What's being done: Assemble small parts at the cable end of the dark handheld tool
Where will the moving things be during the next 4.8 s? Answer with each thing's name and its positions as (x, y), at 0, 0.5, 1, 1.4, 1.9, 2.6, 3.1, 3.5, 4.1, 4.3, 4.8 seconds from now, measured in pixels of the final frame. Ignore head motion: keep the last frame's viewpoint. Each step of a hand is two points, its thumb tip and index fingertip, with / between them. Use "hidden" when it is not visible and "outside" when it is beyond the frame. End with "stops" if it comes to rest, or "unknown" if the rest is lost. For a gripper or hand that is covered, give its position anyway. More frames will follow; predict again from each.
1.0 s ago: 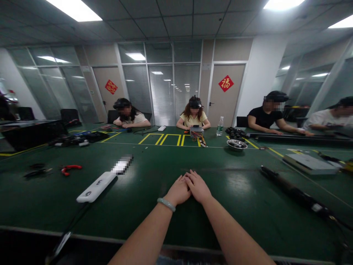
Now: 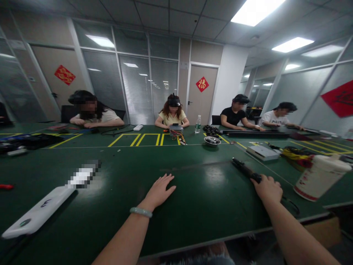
dark cylindrical corded handheld tool: (251, 174) (227, 184) (167, 188) (163, 179) (161, 175) (163, 172) (167, 168) (164, 169) stops
left hand: (175, 186)/(174, 177) (171, 179)/(170, 172) (172, 183)/(178, 177) (177, 182)/(179, 170) (177, 182)/(178, 171) (181, 176)/(182, 169) (185, 177)/(186, 168) (181, 178)/(183, 172) (183, 177)/(184, 176) stops
right hand: (254, 178)/(261, 177) (238, 195)/(239, 186) (184, 195)/(180, 184) (180, 180)/(174, 174) (185, 178)/(184, 171) (190, 182)/(192, 183) (188, 177)/(191, 181) (188, 178)/(189, 181) (188, 179)/(189, 182) (189, 179)/(190, 183) (187, 177)/(188, 179)

